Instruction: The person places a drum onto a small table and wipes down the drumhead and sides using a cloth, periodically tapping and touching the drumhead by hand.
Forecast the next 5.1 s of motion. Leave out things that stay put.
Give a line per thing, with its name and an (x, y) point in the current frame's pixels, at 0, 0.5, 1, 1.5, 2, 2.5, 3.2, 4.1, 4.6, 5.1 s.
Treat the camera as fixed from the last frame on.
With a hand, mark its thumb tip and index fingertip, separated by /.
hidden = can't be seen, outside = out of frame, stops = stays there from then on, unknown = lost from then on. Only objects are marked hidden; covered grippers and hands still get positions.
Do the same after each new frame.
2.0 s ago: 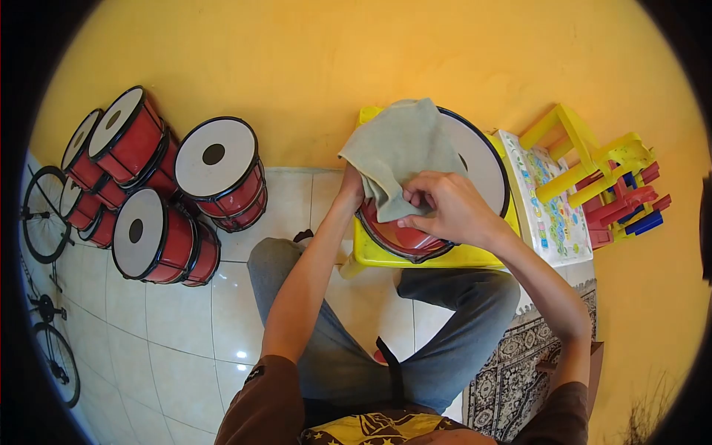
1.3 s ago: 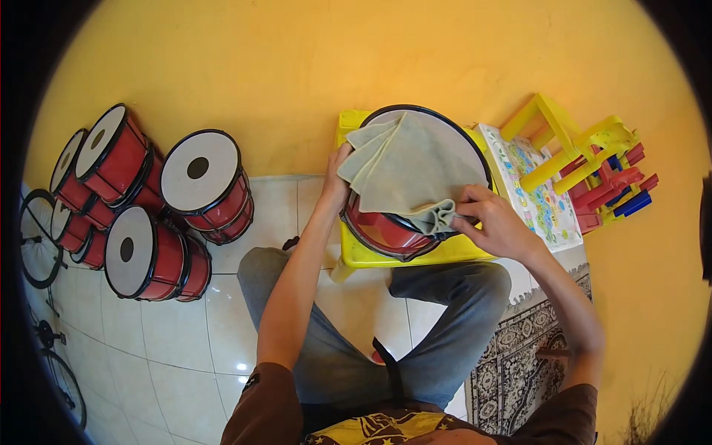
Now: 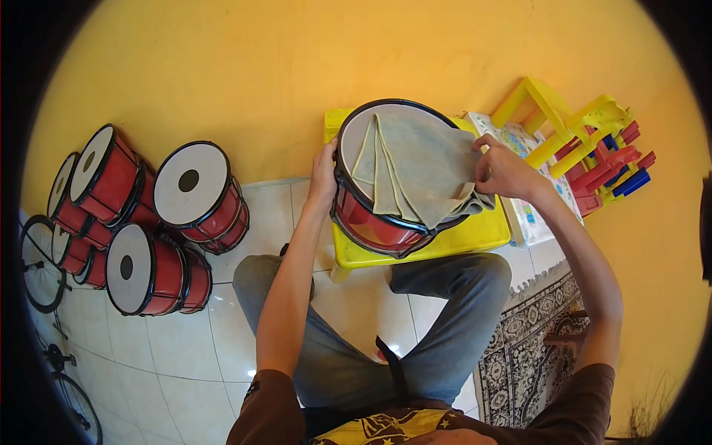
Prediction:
red drum with white head and black rim: (403, 178) (403, 177) (404, 178) (404, 179) (403, 183) (400, 188) (403, 191) (416, 170) (407, 171) (405, 170)
grey-green cloth: (421, 167) (422, 168) (425, 162) (419, 148) (399, 143) (386, 144) (371, 148) (355, 199) (365, 228) (378, 239)
left hand: (330, 141)/(350, 139) (331, 140)/(351, 138) (331, 139)/(350, 137) (332, 139)/(350, 134) (332, 139)/(350, 139) (329, 141)/(345, 133) (333, 153)/(345, 147) (345, 171)/(349, 158) (351, 166)/(347, 141) (330, 139)/(351, 133)
right hand: (482, 187)/(483, 184) (479, 185)/(478, 161) (471, 163)/(471, 138) (467, 128)/(466, 102) (417, 107)/(415, 102) (385, 99)/(397, 98) (354, 102)/(365, 98) (301, 139)/(326, 145) (333, 190)/(337, 179) (364, 240)/(375, 223)

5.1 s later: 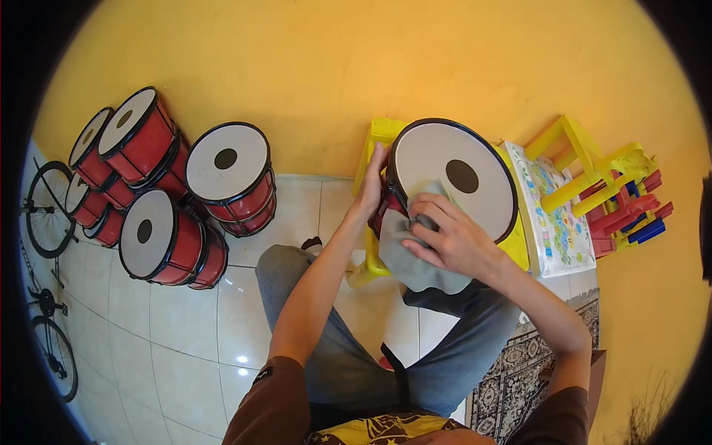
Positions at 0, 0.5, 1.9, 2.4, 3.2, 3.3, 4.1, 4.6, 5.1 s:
red drum with white head and black rim: (447, 187) (451, 192) (449, 194) (447, 193) (449, 194) (449, 194) (446, 201) stops
grey-green cloth: (421, 247) (450, 260) (502, 242) (500, 212) (487, 172) (486, 171) (452, 143) (438, 146) (432, 150)
left hand: (384, 145)/(401, 143) (403, 162)/(405, 146) (397, 158)/(398, 160) (400, 157)/(401, 158) (399, 162)/(402, 153) (401, 162)/(404, 153) (401, 158)/(403, 151) (397, 157)/(394, 154) (394, 157)/(393, 155)
right hand: (407, 246)/(420, 231) (456, 265)/(465, 254) (522, 216)/(525, 207) (510, 182)/(513, 182) (481, 135)/(488, 136) (480, 132)/(487, 132) (412, 105)/(419, 117) (382, 122)/(389, 128) (400, 106)/(400, 122)

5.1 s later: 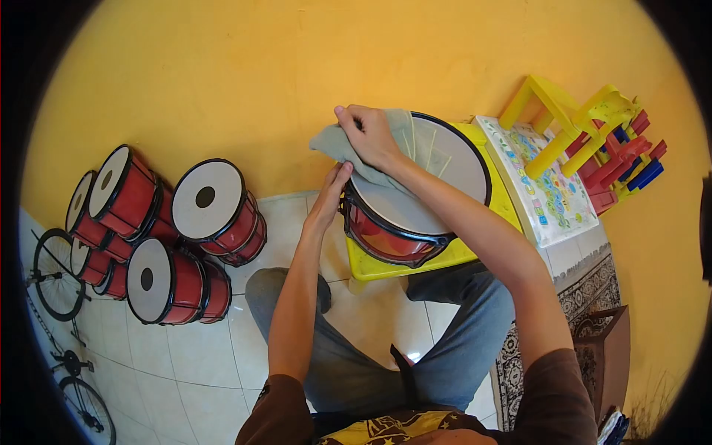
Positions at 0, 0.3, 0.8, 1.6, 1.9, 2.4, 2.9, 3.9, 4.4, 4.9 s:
grey-green cloth: (380, 147) (400, 165) (430, 175) (436, 145) (450, 145) (440, 154) (414, 183) (465, 179) (430, 200) (415, 158)
left hand: (347, 163)/(352, 159) (321, 161)/(349, 154) (351, 161)/(363, 158) (354, 167)/(359, 155) (354, 165)/(359, 155) (349, 157)/(361, 156) (336, 158)/(353, 153) stops
right hand: (335, 113)/(343, 127) (359, 161)/(354, 141) (397, 179)/(392, 145) (412, 116)/(420, 111) (418, 105)/(421, 110) (405, 142)/(407, 116) (361, 196)/(353, 158) (435, 179)/(433, 147) (388, 215)/(379, 175) (368, 153)/(375, 120)

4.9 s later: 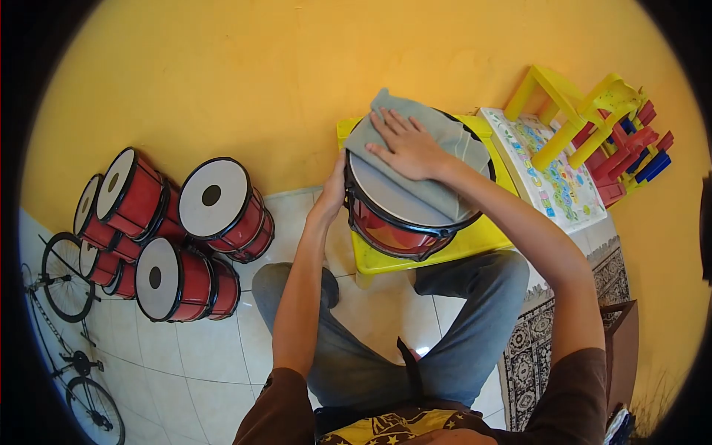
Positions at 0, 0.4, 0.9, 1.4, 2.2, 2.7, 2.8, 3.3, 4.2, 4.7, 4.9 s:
red drum with white head and black rim: (416, 189) (411, 185) (413, 181) (454, 180) hidden hidden hidden (475, 181) (473, 182) (454, 182) (457, 188)
grey-green cloth: (417, 150) (446, 150) (465, 192) (446, 254) (465, 244) (472, 237) (472, 239) (477, 228) (477, 220) (473, 238) (458, 266)
left hand: (341, 151)/(355, 151) (341, 148)/(355, 148) (341, 148)/(354, 148) (394, 155)/(395, 124) unknown
right hand: (369, 147)/(376, 113) (410, 143)/(418, 114) (451, 207)/(454, 177) (433, 256)/(455, 237) (464, 234)/(479, 216) (469, 222)/(479, 207) (470, 230)/(483, 212) (479, 214)/(485, 196) (496, 190)/(485, 182) (485, 212)/(484, 205) (466, 249)/(473, 241)

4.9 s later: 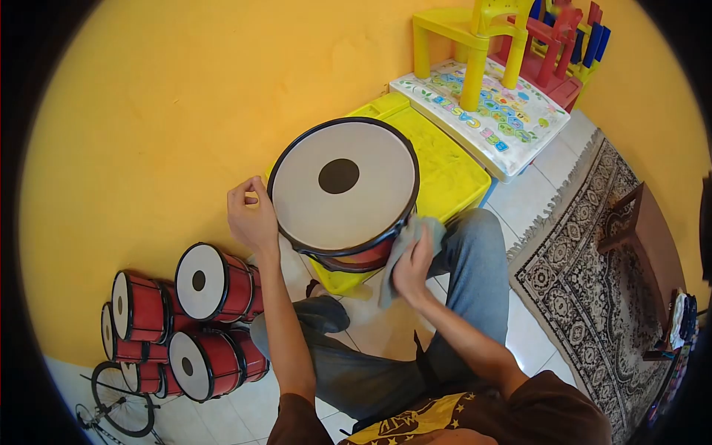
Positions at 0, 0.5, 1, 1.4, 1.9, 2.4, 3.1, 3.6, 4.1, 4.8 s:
grey-green cloth: (407, 254) (409, 252) (408, 236) (406, 253) (427, 240) (410, 231) (403, 266) (399, 259) (397, 264) (422, 229)
left hand: (257, 181)/(256, 183) (363, 196)/(340, 171) (387, 213)/(364, 177) (397, 218)/(363, 176) (381, 236)/(362, 185) (345, 212)/(332, 194) (385, 218)/(368, 184) (389, 226)/(374, 187) unknown
right hand: (407, 234)/(413, 222) (449, 233)/(438, 212) (405, 212)/(410, 187) (406, 231)/(414, 211) (447, 212)/(432, 211) (412, 199)/(413, 190) (424, 241)/(420, 222) (406, 225)/(424, 201) (403, 247)/(416, 222) (441, 199)/(431, 194)

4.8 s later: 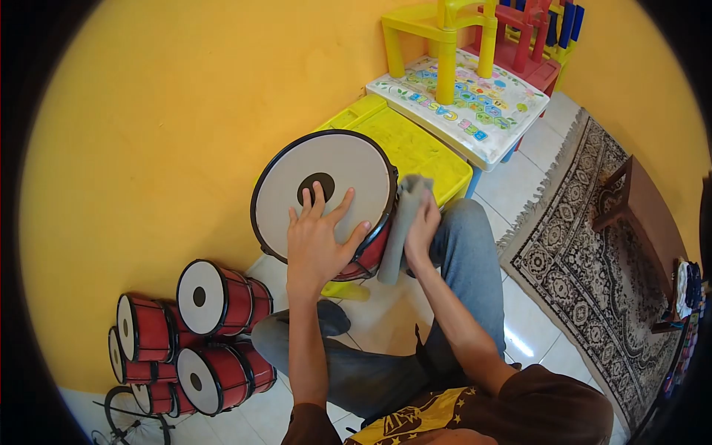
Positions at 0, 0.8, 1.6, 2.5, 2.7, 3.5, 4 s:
red drum with white head and black rim: (325, 202) (311, 207) stops
grey-green cloth: (405, 225) (366, 278) (376, 247) (380, 244) (388, 230) (405, 197) (383, 195)
left hand: (366, 226)/(350, 190) (236, 211)/(232, 208) (362, 226)/(349, 196) (357, 226)/(348, 198) (358, 225)/(350, 198) (357, 229)/(351, 204) (337, 229)/(326, 206)
right hand: (419, 193)/(411, 190) (368, 237)/(372, 244) (370, 235)/(382, 206) (374, 224)/(379, 202) (380, 197)/(379, 181) (418, 158)/(407, 157) (382, 170)/(379, 172)

